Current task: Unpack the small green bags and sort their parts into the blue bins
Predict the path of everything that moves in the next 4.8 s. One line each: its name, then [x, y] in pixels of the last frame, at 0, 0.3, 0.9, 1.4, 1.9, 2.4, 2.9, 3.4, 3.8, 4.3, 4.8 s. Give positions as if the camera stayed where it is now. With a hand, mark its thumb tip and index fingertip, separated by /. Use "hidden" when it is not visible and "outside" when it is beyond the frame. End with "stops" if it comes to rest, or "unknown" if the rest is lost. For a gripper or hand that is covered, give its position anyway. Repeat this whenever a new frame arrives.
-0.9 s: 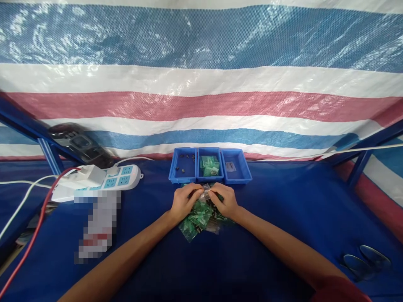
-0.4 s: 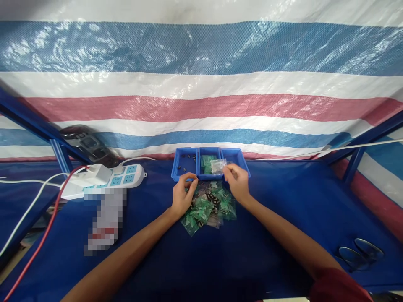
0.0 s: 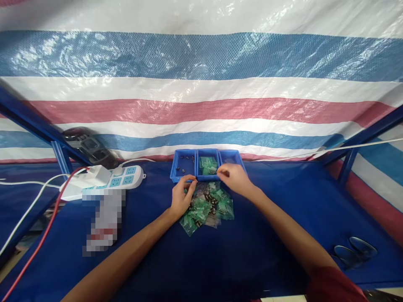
small black component: hidden [208, 197] [203, 182] [205, 185] [205, 183] [204, 187] [204, 185] [205, 187] [190, 155] hidden hidden
left hand: [195, 184]/[195, 179] [195, 184]/[196, 180] [198, 185]/[200, 181] [203, 189]/[205, 184] [200, 188]/[202, 182] [200, 188]/[202, 184] [198, 187]/[203, 183] [202, 190]/[204, 187] [190, 157]/[189, 156] [181, 166]/[183, 165] [184, 168]/[183, 168]
right hand: [220, 174]/[219, 175] [216, 202]/[213, 204] [208, 181]/[207, 182] [207, 185]/[205, 187] [209, 185]/[206, 188] [205, 190]/[203, 186] [206, 188]/[205, 186] [208, 186]/[206, 192] stops

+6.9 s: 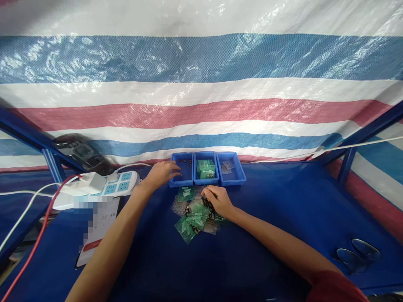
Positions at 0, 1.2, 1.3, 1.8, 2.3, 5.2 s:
small clear bag with green part: hidden [188, 203] [190, 205] [194, 202] [204, 187] [205, 190]
left hand: [180, 173]/[180, 171] [186, 207]/[187, 209] [187, 206]/[187, 209] [192, 202]/[191, 206] [199, 185]/[199, 183] [203, 190]/[204, 188]
right hand: [205, 189]/[203, 198] [209, 189]/[205, 196] [209, 188]/[205, 196] [209, 189]/[205, 194] [210, 188]/[207, 190] unknown

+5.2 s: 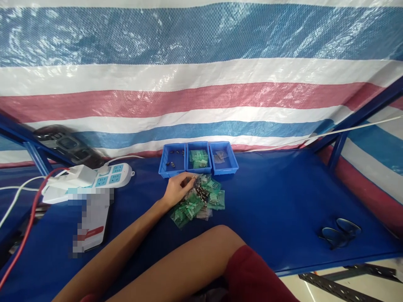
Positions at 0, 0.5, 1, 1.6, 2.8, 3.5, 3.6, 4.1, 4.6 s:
left hand: [194, 180]/[196, 178] [195, 180]/[196, 178] [191, 177]/[193, 176] [193, 179]/[194, 178] [193, 182]/[194, 180] [194, 183]/[191, 188] [195, 183]/[193, 186] [192, 181]/[194, 177] [192, 181]/[193, 179]

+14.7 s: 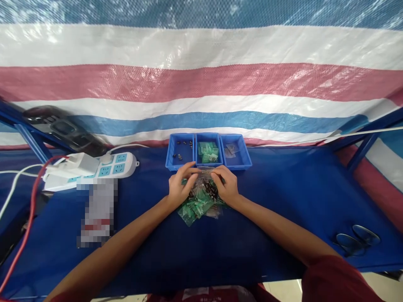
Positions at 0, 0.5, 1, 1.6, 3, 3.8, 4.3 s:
left hand: [196, 176]/[194, 162] [202, 180]/[205, 176] [200, 180]/[203, 179] [199, 178]/[201, 170] [202, 182]/[204, 179] [203, 182]/[208, 177] [199, 180]/[203, 177]

